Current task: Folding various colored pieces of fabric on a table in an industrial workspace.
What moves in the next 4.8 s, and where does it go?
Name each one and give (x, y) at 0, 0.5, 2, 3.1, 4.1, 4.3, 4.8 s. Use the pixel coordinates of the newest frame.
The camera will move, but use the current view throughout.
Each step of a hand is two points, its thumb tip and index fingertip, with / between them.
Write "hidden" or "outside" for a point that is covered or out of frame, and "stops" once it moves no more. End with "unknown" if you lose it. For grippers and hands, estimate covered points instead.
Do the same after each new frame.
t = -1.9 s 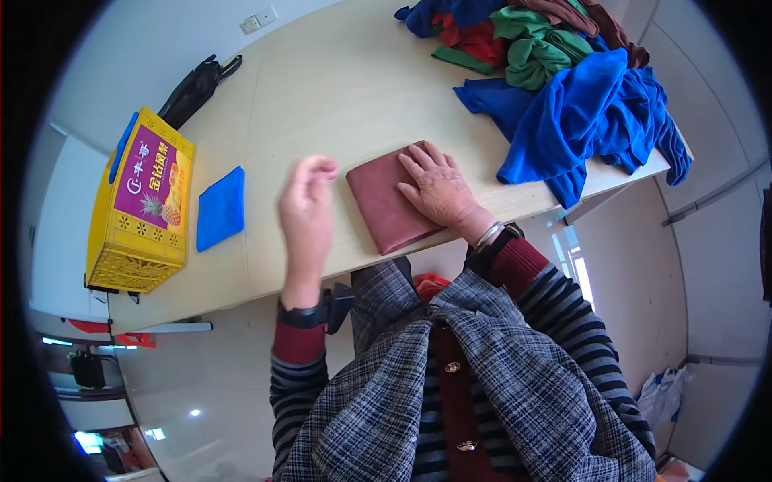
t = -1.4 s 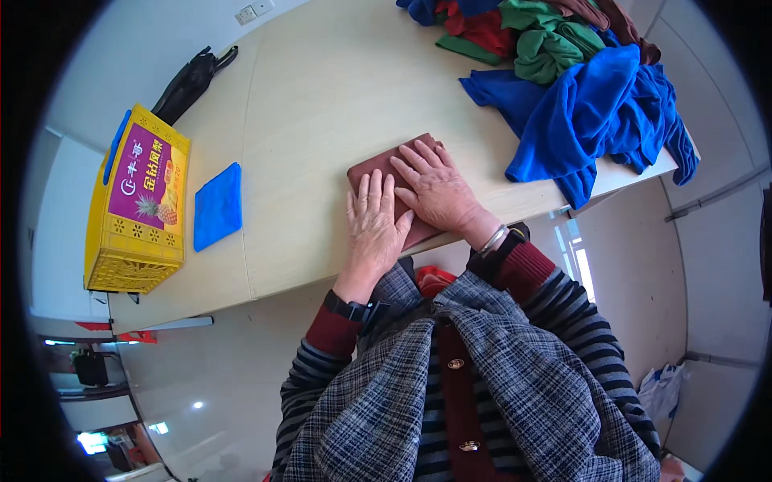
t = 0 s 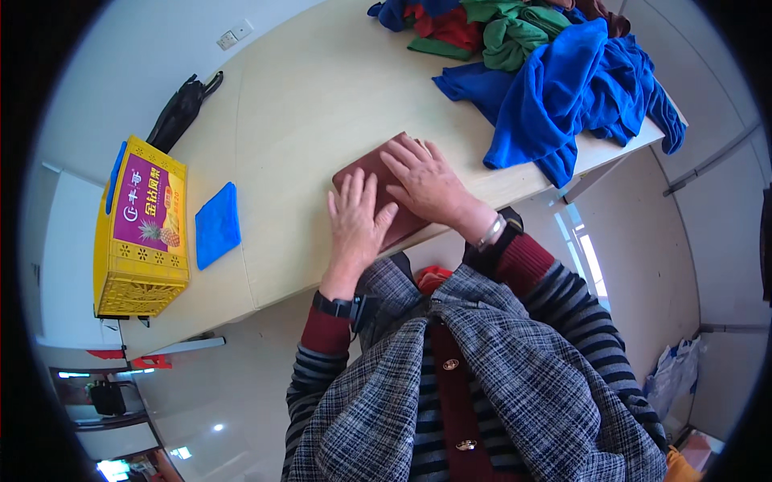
reddish-brown towel: (384, 193) (384, 193) (384, 193) (384, 193) (328, 256) (298, 281) (183, 212)
left hand: (397, 209)/(369, 175) (376, 187)/(355, 162) (387, 165)/(386, 163) (345, 231)/(335, 203) (329, 283)/(344, 270) (286, 300)/(287, 285) (167, 230)/(172, 220)
right hand: (391, 189)/(386, 156) (403, 199)/(396, 168) unknown

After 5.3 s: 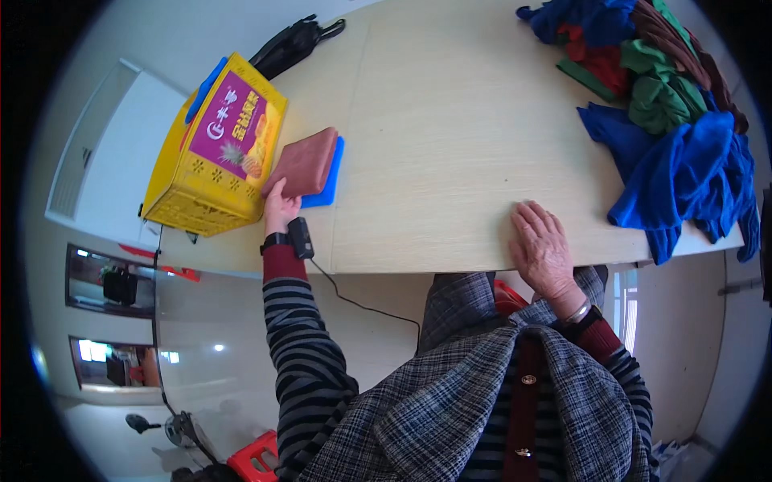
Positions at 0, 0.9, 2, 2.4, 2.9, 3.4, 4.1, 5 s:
reddish-brown towel: (667, 42) (685, 48) (540, 182) (490, 222) (466, 224) (459, 130) (466, 206) (497, 211)
left hand: (287, 183)/(286, 178) (298, 232)/(299, 232) (435, 232)/(430, 217) (405, 223)/(409, 205) (366, 226)/(371, 218) (290, 151)/(294, 150) (368, 273)/(367, 282) (279, 233)/(280, 231)
right hand: (517, 242)/(517, 214) (685, 82)/(689, 74) (470, 213)/(461, 205) (474, 198)/(465, 195) (498, 146)/(494, 139) (592, 21)/(588, 14) (631, 232)/(630, 227) (622, 258)/(621, 253)

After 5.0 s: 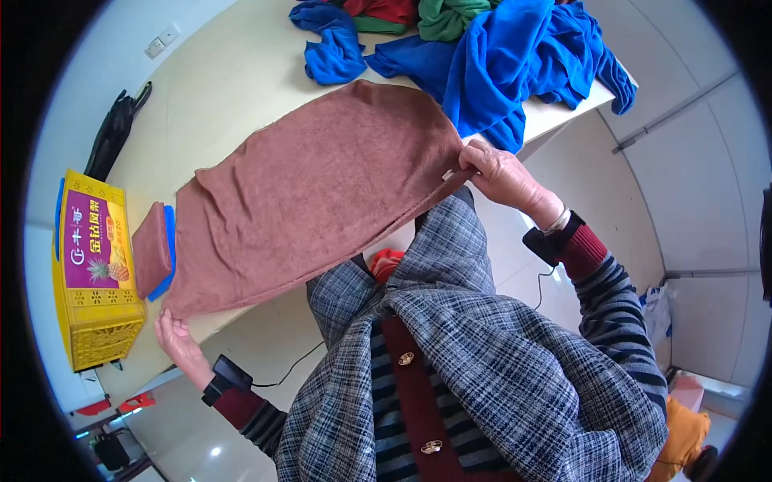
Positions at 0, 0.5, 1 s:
left hand: (165, 312)/(166, 309) (167, 305)/(164, 296) (160, 302)/(156, 292)

